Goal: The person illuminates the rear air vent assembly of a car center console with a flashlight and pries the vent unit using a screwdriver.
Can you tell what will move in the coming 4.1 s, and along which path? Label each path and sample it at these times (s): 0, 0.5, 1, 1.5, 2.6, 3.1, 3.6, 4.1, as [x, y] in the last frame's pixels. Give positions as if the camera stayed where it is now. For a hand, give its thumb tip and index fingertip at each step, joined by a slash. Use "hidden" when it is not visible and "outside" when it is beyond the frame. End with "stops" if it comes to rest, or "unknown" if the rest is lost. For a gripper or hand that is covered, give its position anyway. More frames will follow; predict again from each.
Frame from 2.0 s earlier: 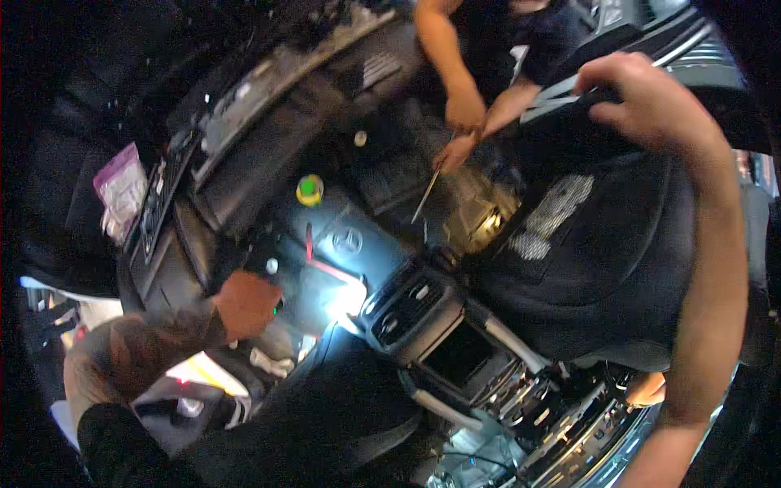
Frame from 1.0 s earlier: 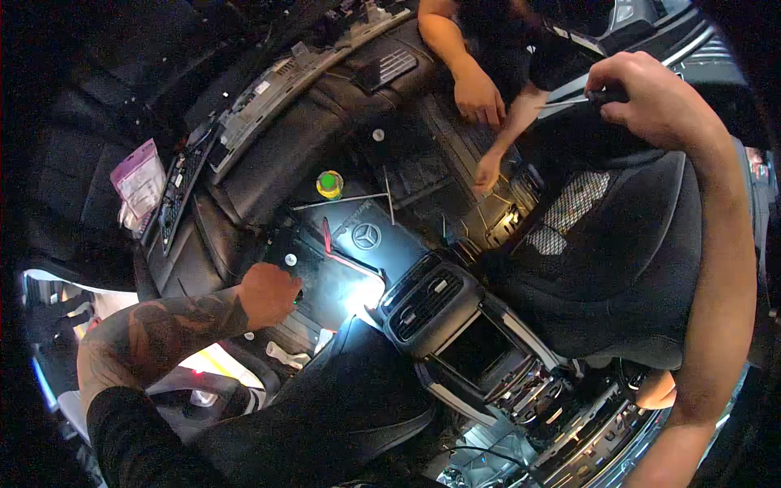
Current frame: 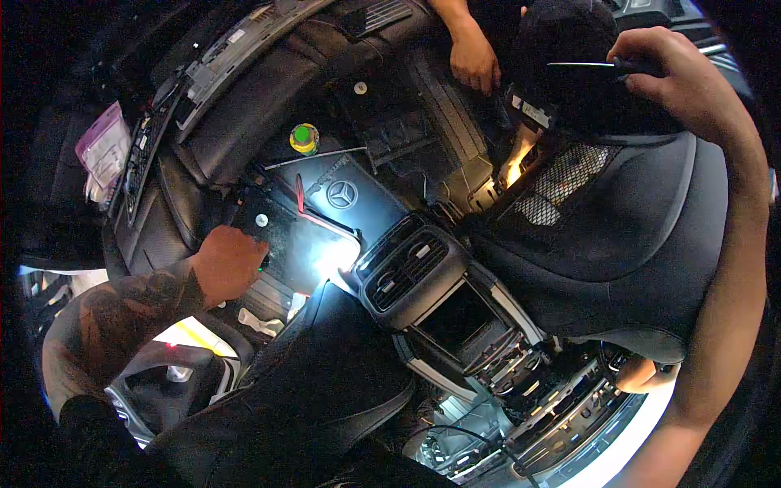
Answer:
screwdriver with teal and black handle: [614, 65] [612, 64] [612, 64] [609, 66] [606, 71] [603, 76] [607, 81] [599, 72]
right hand: [648, 82]/[630, 49] [644, 81]/[627, 49] [646, 79]/[628, 48] [644, 83]/[625, 49] [644, 94]/[625, 66] [643, 97]/[616, 65] [641, 101]/[622, 77] [634, 99]/[622, 66]

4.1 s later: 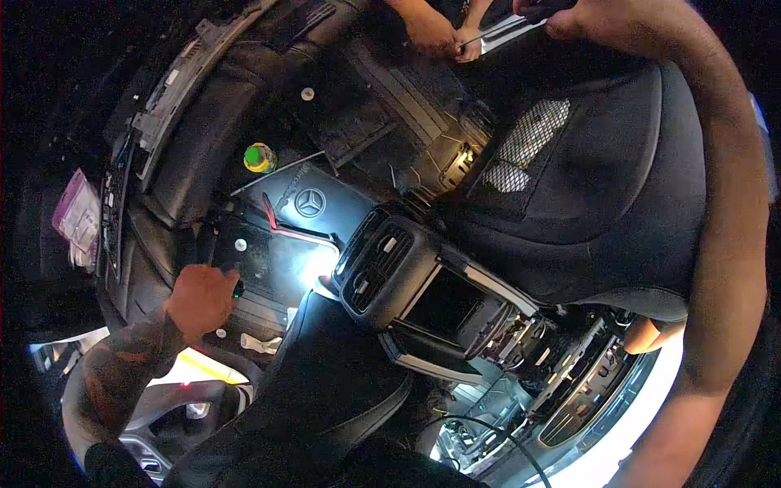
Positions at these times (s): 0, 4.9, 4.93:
small black flashlight: [237, 289] [293, 271] [293, 272]
left hand: [232, 304]/[227, 281] [298, 283]/[292, 259] [292, 288]/[284, 264]
right hand: [565, 33]/[547, 3] [367, 110]/[370, 91] [340, 156]/[350, 144]

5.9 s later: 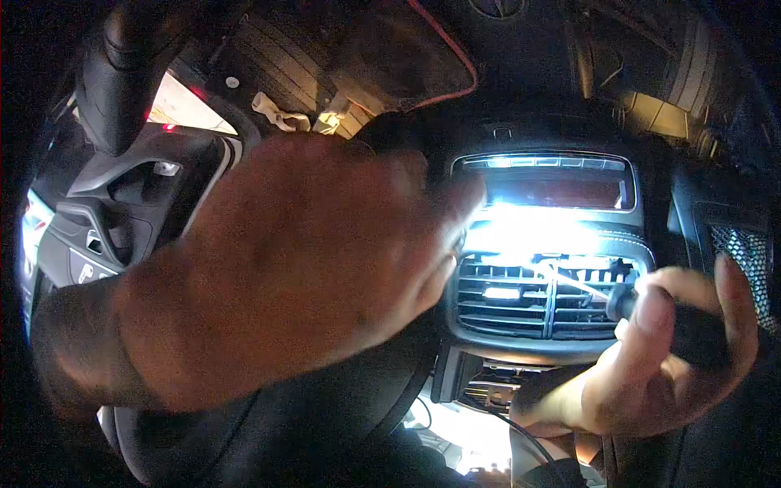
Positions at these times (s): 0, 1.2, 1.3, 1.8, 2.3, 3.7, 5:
small black flashlight: [461, 238] hidden hidden [459, 260] [459, 319] [472, 290] [463, 292]
screwdriver with teal and black handle: [620, 301] [554, 233] [559, 238] [555, 241] [555, 243] [595, 382] [592, 380]
left hand: [400, 270]/[412, 209] [414, 251]/[411, 221] [424, 259]/[428, 229] [427, 268]/[426, 250] [430, 332]/[442, 277] [458, 309]/[448, 281] [445, 313]/[448, 275]
right hand: [650, 294]/[712, 236] [569, 218]/[586, 200] [576, 217]/[596, 202] [573, 218]/[596, 204] [561, 213]/[588, 199] [587, 399]/[602, 395] [596, 367]/[604, 353]

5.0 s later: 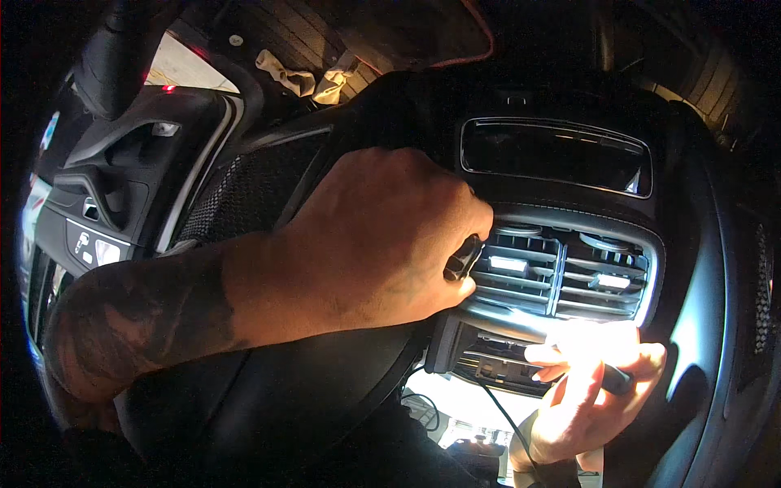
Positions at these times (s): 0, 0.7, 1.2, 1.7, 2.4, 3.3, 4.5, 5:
small black flashlight: [464, 257] [446, 271] [445, 269] [454, 262] [438, 268] [438, 266] [440, 259] [448, 258]
screwdriver with teal and black handle: [592, 367] [587, 366] [582, 380] [591, 366] [587, 371] [583, 364] [582, 290] [553, 217]
left hand: [444, 279]/[450, 239] [448, 286]/[460, 239] [442, 269]/[463, 235] [436, 260]/[454, 232] [440, 265]/[466, 231] [439, 272]/[460, 235] [444, 258]/[461, 229] [449, 256]/[457, 230]
right hand: [598, 354]/[606, 340] [595, 351]/[594, 341] [568, 349]/[597, 360] [595, 347]/[613, 350] [558, 360]/[596, 358] [545, 357]/[588, 357] [555, 275]/[587, 273] [539, 209]/[570, 191]

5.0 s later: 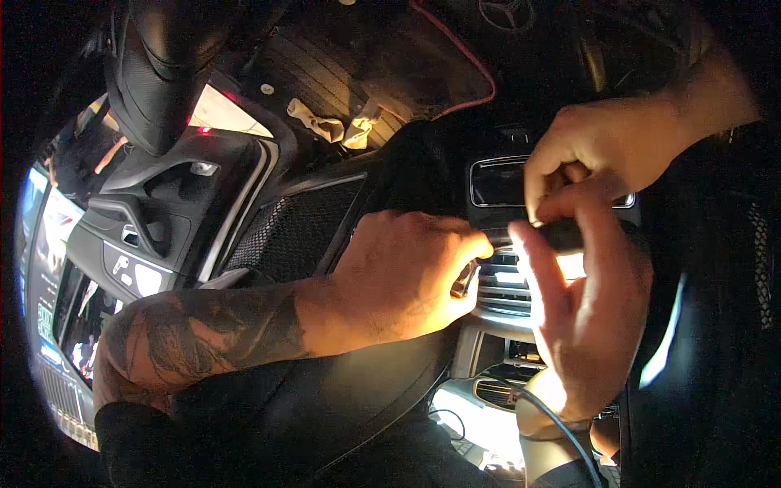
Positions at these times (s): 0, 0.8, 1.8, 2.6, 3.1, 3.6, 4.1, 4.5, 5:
small black flashlight: [464, 279] [419, 179] hidden [461, 320] [464, 324] [465, 327] [478, 295] [481, 270] [486, 280]
screwdriver with teal and black handle: [537, 237] [607, 258] [575, 277] [545, 239] [551, 237] [537, 233] [560, 242] [565, 342] [578, 344]
left hand: [464, 278]/[469, 256] [447, 213]/[445, 211] [426, 279]/[420, 236] [443, 312]/[475, 271] [441, 319]/[480, 263] [441, 327]/[474, 269] [463, 299]/[471, 264] [460, 285]/[472, 254] [463, 286]/[470, 255]
right hand: [526, 232]/[548, 214] [630, 253]/[662, 230] [572, 259]/[585, 258] [552, 210]/[569, 183] [561, 160]/[573, 133] [552, 199]/[569, 157] [575, 215]/[607, 177] [599, 342]/[626, 326] [613, 127]/[620, 115]

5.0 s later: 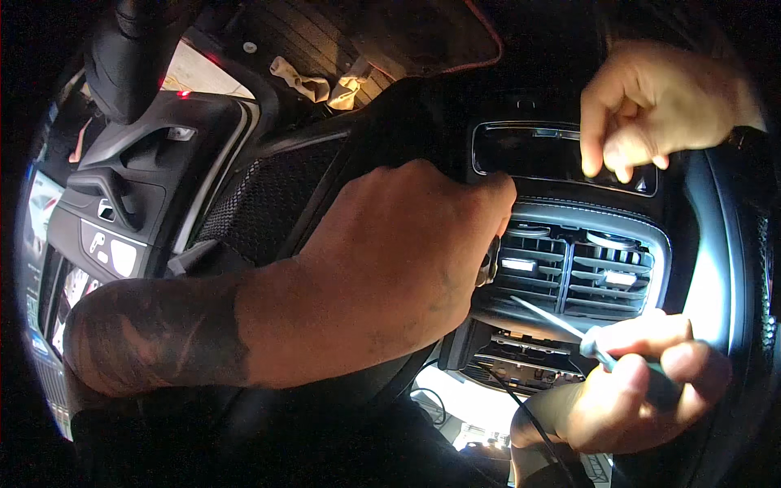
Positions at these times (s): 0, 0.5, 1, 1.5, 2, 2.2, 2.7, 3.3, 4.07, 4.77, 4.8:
small black flashlight: [489, 261] [474, 290] [476, 295] hidden hidden hidden hidden [607, 362] [457, 73] [441, 89] [450, 86]
screwdriver with teal and black handle: [598, 348] [668, 379] [645, 455] [651, 484] [651, 446] [638, 464] [528, 454] [486, 443] [599, 294] [563, 244] [573, 246]
left hand: [462, 266]/[472, 230] [457, 297]/[474, 251] [469, 315]/[485, 254] unknown
right hand: [659, 103]/[665, 93] [706, 435]/[713, 385] unknown

